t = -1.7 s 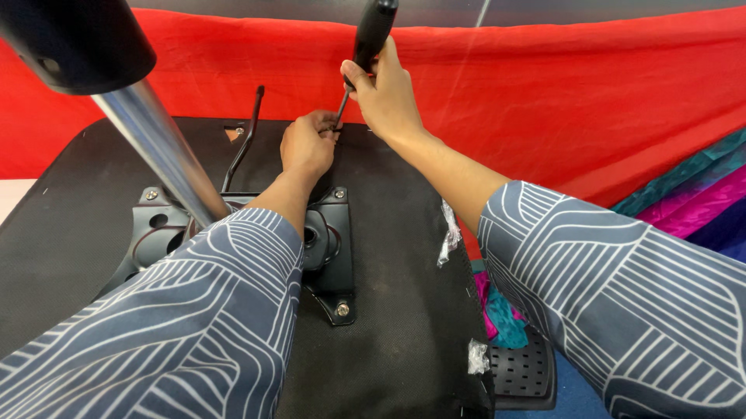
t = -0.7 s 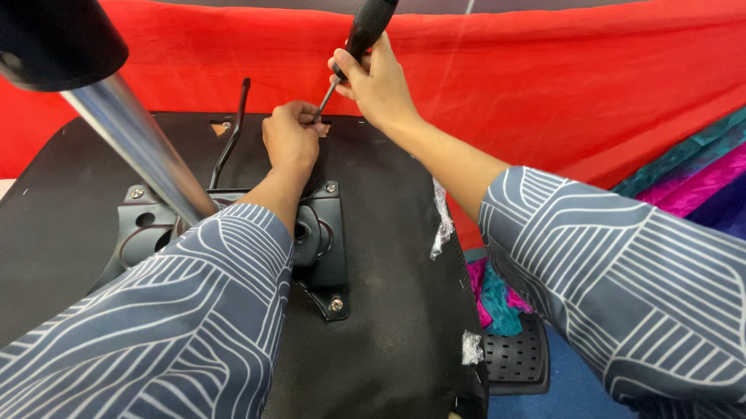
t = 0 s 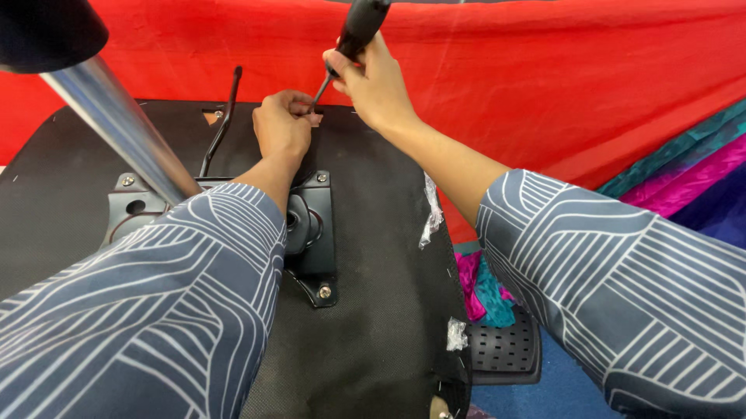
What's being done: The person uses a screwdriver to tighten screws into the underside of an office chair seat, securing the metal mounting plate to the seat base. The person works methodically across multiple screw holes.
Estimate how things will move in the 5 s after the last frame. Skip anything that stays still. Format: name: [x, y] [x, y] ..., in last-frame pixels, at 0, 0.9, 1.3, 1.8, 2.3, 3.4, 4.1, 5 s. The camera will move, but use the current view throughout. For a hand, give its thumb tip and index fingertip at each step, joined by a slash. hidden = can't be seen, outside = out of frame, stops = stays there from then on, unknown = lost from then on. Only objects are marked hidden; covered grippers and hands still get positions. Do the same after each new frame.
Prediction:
black-handled screwdriver: [351, 44] [347, 39] [350, 38] [321, 22] [326, 24] [295, 14] [291, 14] [316, 19]
left hand: [310, 116]/[305, 102] [313, 117]/[302, 103] [302, 115]/[301, 104] [290, 116]/[290, 96] [313, 100]/[310, 89] [303, 96]/[308, 95] [301, 91]/[305, 90] [313, 100]/[305, 91]
right hand: [329, 54]/[341, 44] [332, 54]/[342, 37] [329, 48]/[339, 39] [295, 39]/[315, 24] [290, 50]/[322, 40] [286, 37]/outside [293, 40]/[296, 10] [297, 57]/[317, 39]

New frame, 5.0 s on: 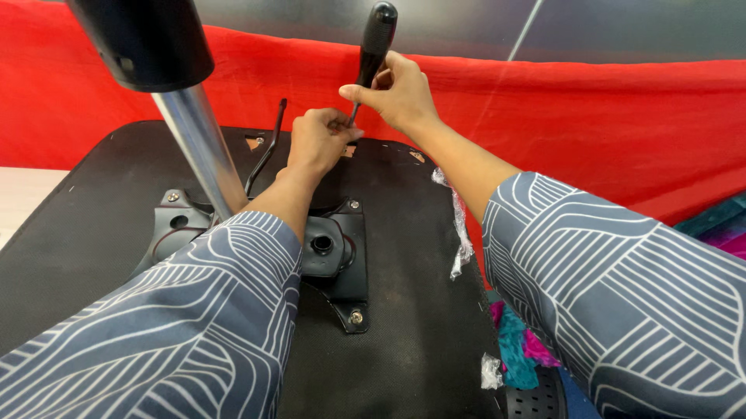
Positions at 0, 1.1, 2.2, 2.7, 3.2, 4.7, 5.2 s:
black-handled screwdriver: [369, 64] [357, 79] [358, 73] [357, 73] [369, 74] [343, 70] [349, 68]
left hand: [356, 134]/[349, 125] [344, 137]/[349, 133] [342, 134]/[344, 122] [347, 122]/[347, 120] [355, 125]/[347, 124] [348, 134]/[340, 104] [346, 125]/[344, 120]
right hand: [348, 95]/[367, 81] [336, 105]/[337, 82] [349, 91]/[356, 56] [341, 91]/[352, 65] [351, 94]/[363, 77] [331, 95]/[338, 60] [338, 97]/[349, 67]

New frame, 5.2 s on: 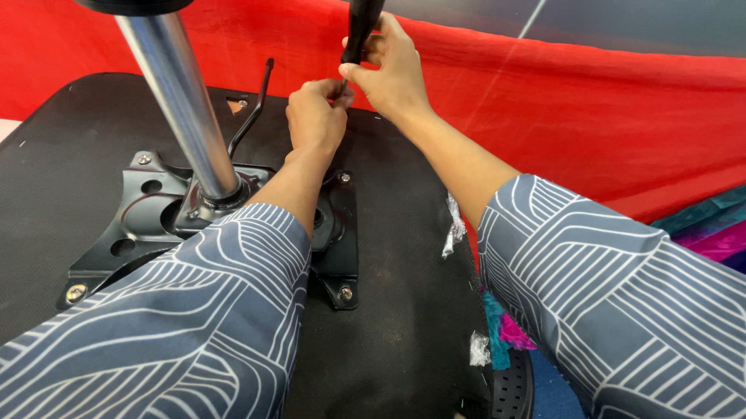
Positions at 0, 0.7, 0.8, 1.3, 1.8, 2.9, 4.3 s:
black-handled screwdriver: [358, 33] [363, 38] [371, 42] [354, 39] [364, 42] [371, 32] [362, 29]
right hand: [343, 64]/[357, 32] [343, 59]/[361, 46] [345, 60]/[369, 53] [345, 47]/[353, 35] [340, 49]/[359, 29] [349, 61]/[361, 37] [354, 56]/[360, 22]

